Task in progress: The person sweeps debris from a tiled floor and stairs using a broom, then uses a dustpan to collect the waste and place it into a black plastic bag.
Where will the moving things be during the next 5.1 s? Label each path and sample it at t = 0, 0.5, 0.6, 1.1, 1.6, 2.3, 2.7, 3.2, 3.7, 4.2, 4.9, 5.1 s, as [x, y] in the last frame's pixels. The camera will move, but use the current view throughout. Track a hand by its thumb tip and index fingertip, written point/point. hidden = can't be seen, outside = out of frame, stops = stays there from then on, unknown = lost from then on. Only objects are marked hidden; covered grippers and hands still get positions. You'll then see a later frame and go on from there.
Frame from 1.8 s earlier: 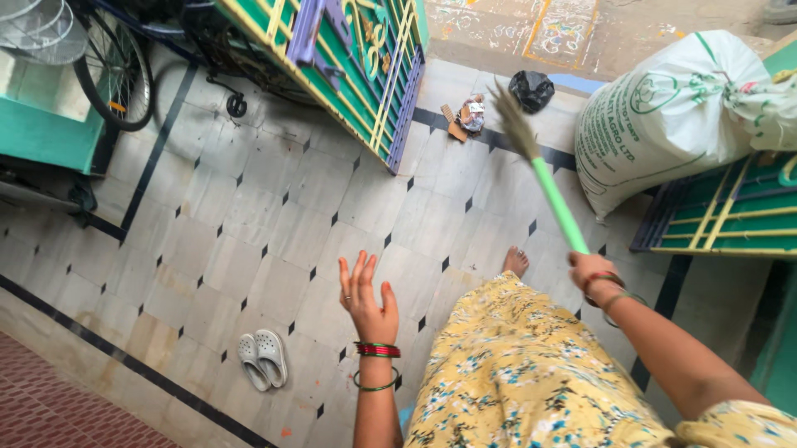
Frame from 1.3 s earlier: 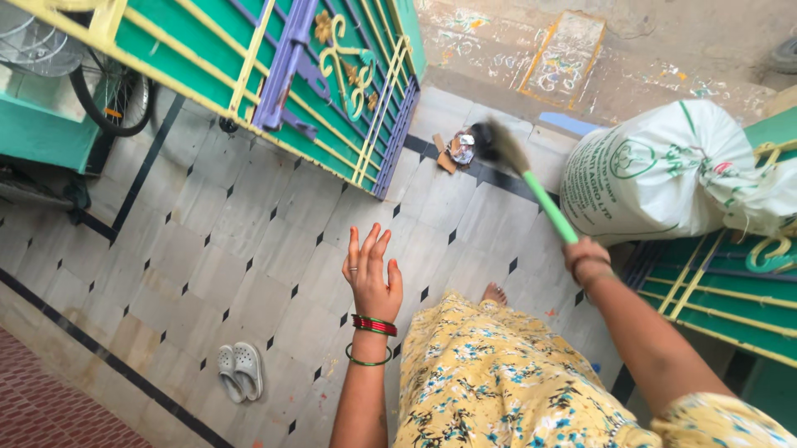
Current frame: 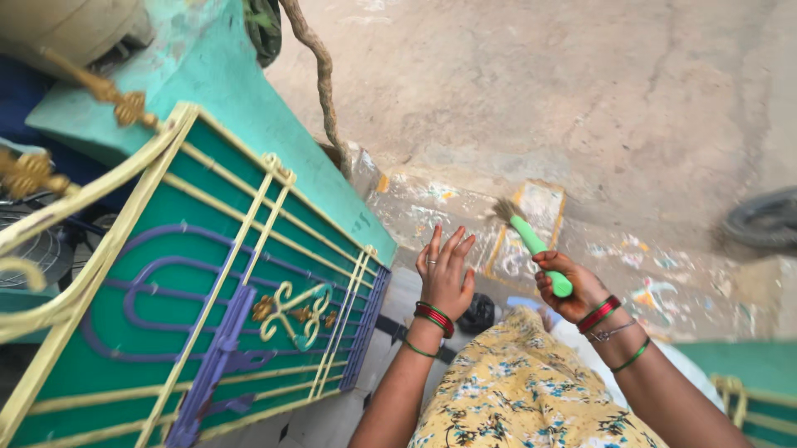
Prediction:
grass broom with green handle: [527, 235] [592, 150] [608, 149] [697, 139] [780, 62] outside outside outside outside outside outside outside
left hand: [467, 272]/[471, 239] [521, 176]/[528, 147] [525, 166]/[535, 137] [633, 125]/[655, 97] [743, 87]/outside outside outside outside outside outside outside outside
right hand: [543, 263]/[541, 259] [618, 173]/[614, 171] [635, 172]/[631, 170] [716, 169]/[711, 169] [764, 155]/[768, 125] outside outside outside outside outside outside outside

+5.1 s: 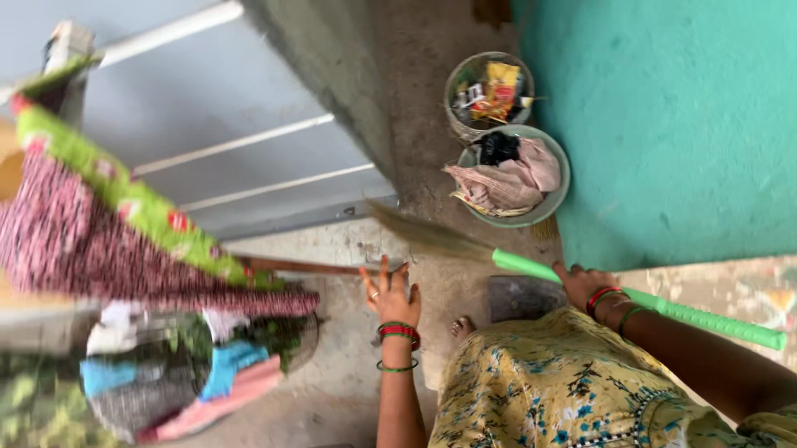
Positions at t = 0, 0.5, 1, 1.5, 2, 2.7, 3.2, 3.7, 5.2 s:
grass broom with green handle: [536, 270] [561, 273] [567, 239] [539, 285] [513, 299] [541, 305] [553, 322] [569, 316] [514, 289]
left hand: [416, 287]/[407, 266] [416, 250]/[415, 230] [441, 253]/[440, 231] [442, 227]/[434, 191] [417, 249]/[392, 207] [456, 230]/[439, 173] [444, 221]/[435, 175] [447, 223]/[435, 174] [407, 225]/[390, 180]
right hand: [568, 284]/[557, 267] [584, 313]/[596, 292] [586, 278]/[601, 252] [563, 323]/[569, 298] [542, 330]/[543, 303] [557, 331]/[563, 312] [575, 354]/[577, 330] [587, 345]/[593, 321] [542, 319]/[543, 294]

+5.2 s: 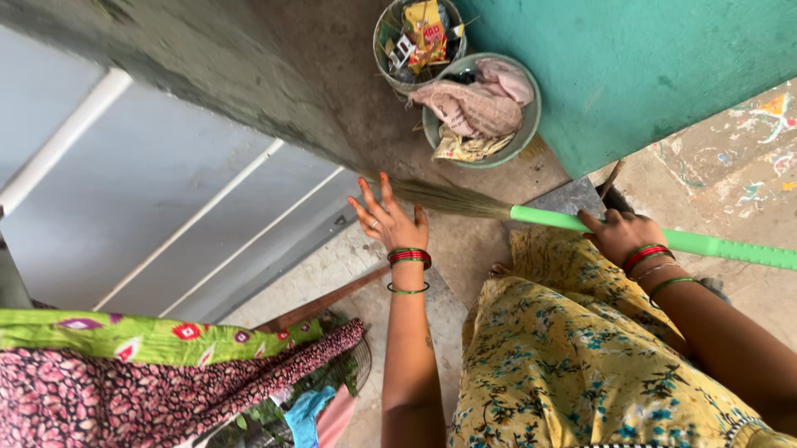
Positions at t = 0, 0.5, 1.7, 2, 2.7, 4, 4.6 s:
grass broom with green handle: [548, 219] [667, 232] outside outside outside outside outside
left hand: [419, 209]/[382, 173] [505, 176]/[505, 145] outside outside outside outside outside
right hand: [591, 235]/[579, 211] [696, 242]/[693, 240] outside outside outside outside outside

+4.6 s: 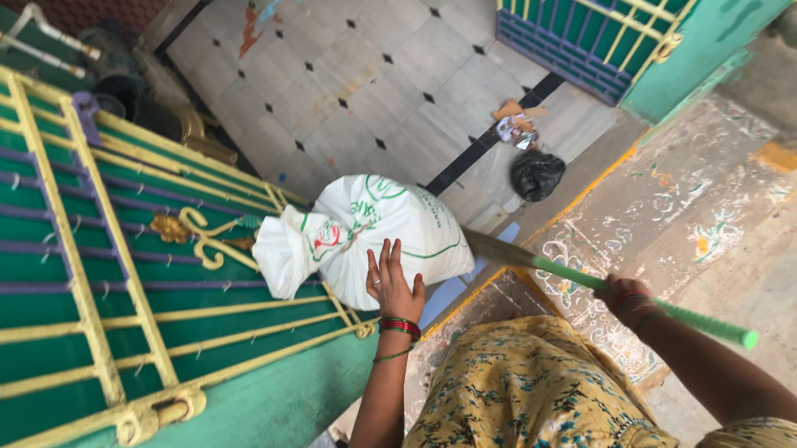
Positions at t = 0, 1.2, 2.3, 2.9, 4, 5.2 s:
grass broom with green handle: [558, 270] [621, 209] [650, 158] [629, 146] [718, 245] [700, 250]
left hand: [419, 278]/[396, 241] [473, 238]/[458, 194] [493, 176]/[480, 131] [485, 158]/[478, 120] [678, 166]/[734, 120] [652, 147]/[687, 97]
right hand: [592, 290]/[600, 285] [641, 273]/[625, 257] [671, 206]/[673, 196] [648, 195]/[658, 194] [663, 281]/[658, 291] [686, 340]/[686, 325]

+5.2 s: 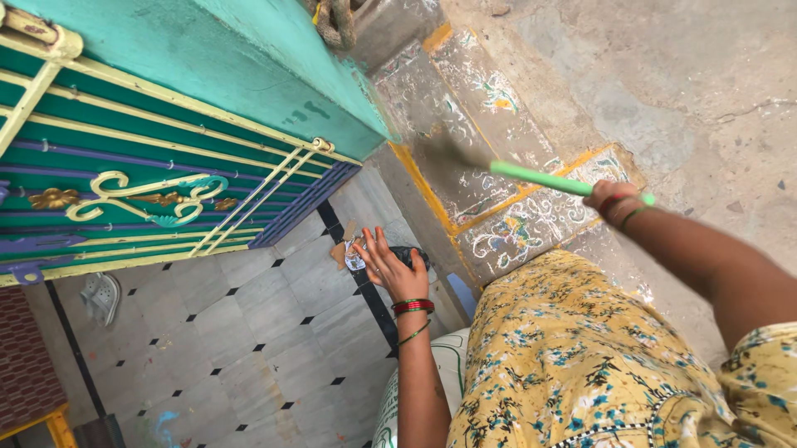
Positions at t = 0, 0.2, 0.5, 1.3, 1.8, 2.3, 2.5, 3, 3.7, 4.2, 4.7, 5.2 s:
grass broom with green handle: [517, 173] [550, 156] [488, 136] [415, 61] [456, 29] [485, 8] outside [543, 26] [598, 160] [611, 193] [622, 255] [694, 278]
left hand: [414, 252]/[377, 228] [403, 249]/[371, 225] [410, 240]/[373, 216] [362, 68]/[325, 26] [388, 42]/[365, 1] [389, 5]/outside outside [429, 2]/outside [472, 186]/[457, 148] [509, 199]/[495, 161] [589, 213]/[586, 168] [645, 272]/[644, 234]
right hand: [606, 213]/[590, 203] [605, 174]/[607, 166] [536, 194]/[548, 186] [451, 60]/[461, 67] [488, 56]/[499, 69] [511, 35]/[518, 44] [505, 39]/[516, 54] [544, 74]/[553, 90] [633, 200]/[633, 197] [653, 232]/[660, 237] [737, 322]/[742, 319] [764, 367]/[746, 355]

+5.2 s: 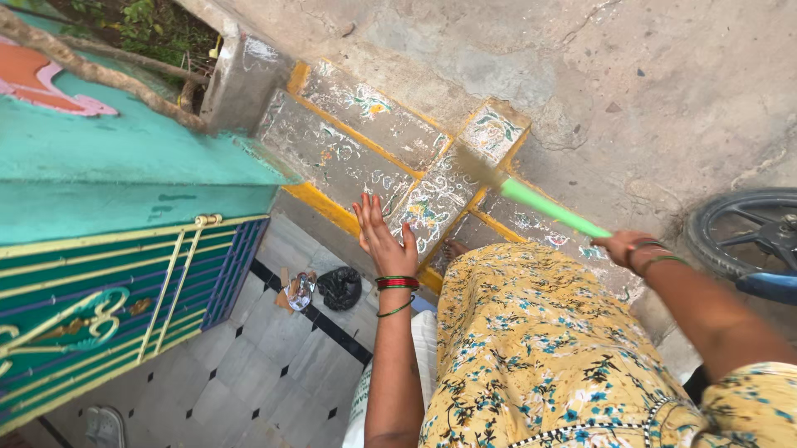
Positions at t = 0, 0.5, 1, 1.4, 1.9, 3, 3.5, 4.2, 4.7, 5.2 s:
grass broom with green handle: [523, 195] [568, 183] [554, 270] [645, 166] [454, 222] [327, 166] [259, 104] [277, 29] [276, 8] [310, 44]
left hand: [404, 222]/[373, 196] [421, 274]/[385, 254] [421, 285]/[385, 267] [405, 317]/[367, 302] [377, 320]/[341, 306] [242, 251]/[196, 242] [183, 159]/[142, 137] [138, 62]/[101, 33] outside outside
right hand: [596, 246]/[587, 240] [623, 241]/[632, 237] [635, 283]/[650, 282] [638, 247]/[634, 233] [534, 242]/[533, 238] [388, 182]/[399, 179] [314, 135]/[315, 137] [299, 64]/[315, 68] [278, 52]/[295, 63] [323, 73]/[334, 77]

